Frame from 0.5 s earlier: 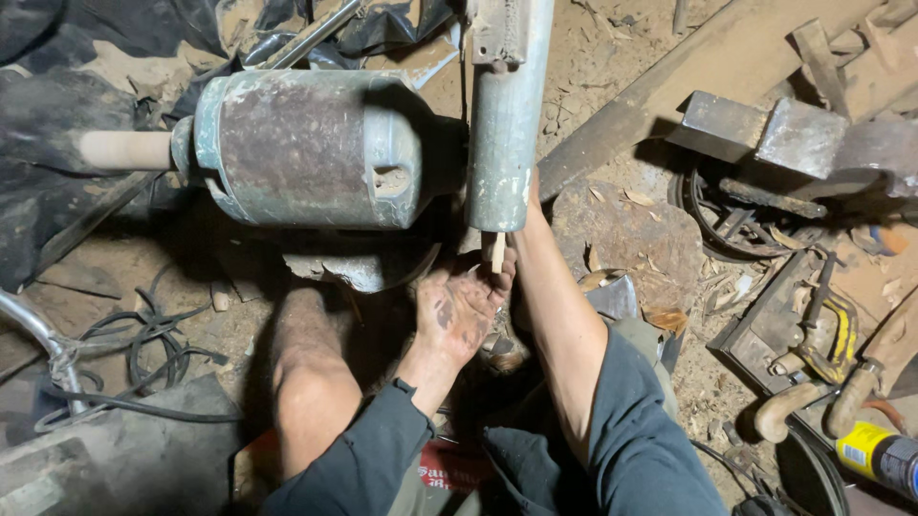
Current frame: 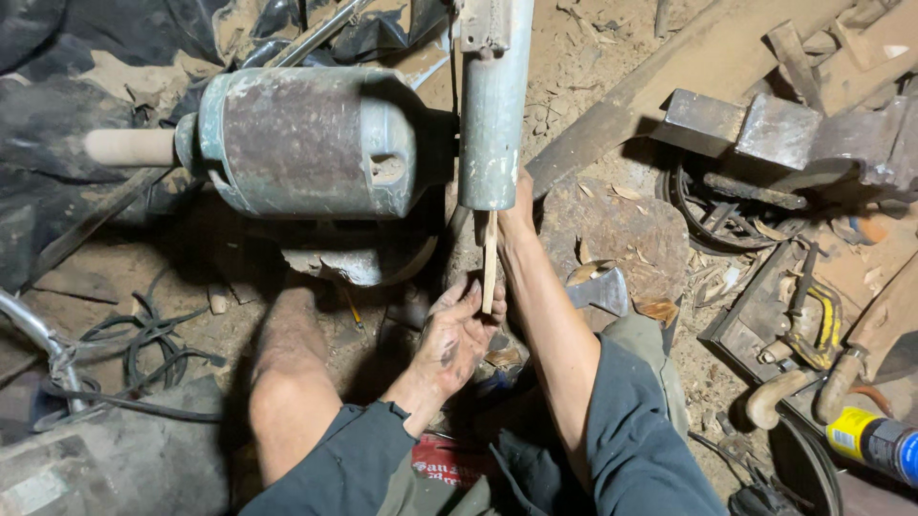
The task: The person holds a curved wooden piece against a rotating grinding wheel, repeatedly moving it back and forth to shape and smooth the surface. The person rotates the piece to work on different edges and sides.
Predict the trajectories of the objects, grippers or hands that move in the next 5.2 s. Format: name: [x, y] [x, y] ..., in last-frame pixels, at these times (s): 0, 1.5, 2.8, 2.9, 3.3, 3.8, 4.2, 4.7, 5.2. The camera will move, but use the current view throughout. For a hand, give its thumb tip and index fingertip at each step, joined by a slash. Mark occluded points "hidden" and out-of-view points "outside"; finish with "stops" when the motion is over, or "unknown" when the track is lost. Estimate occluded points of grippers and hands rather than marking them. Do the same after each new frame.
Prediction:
curved wooden piece: [491, 258] [492, 259] [506, 314] [517, 292] [539, 297] [540, 290] [545, 317] [538, 319] [547, 318]
left hand: [477, 288]/[489, 282] [511, 313]/[482, 295] [526, 412]/[483, 377] [534, 421]/[491, 382] [559, 438]/[533, 386] [564, 438]/[535, 371] [549, 383]/[555, 373] [543, 367]/[548, 363] [425, 423]/[432, 392]
right hand: [492, 156]/[480, 153] [488, 169]/[480, 167] [524, 240]/[518, 209] [533, 232]/[516, 208] [554, 236]/[531, 248] [579, 232]/[534, 227] [556, 223]/[522, 231] [546, 218]/[513, 226] [550, 232]/[523, 238]

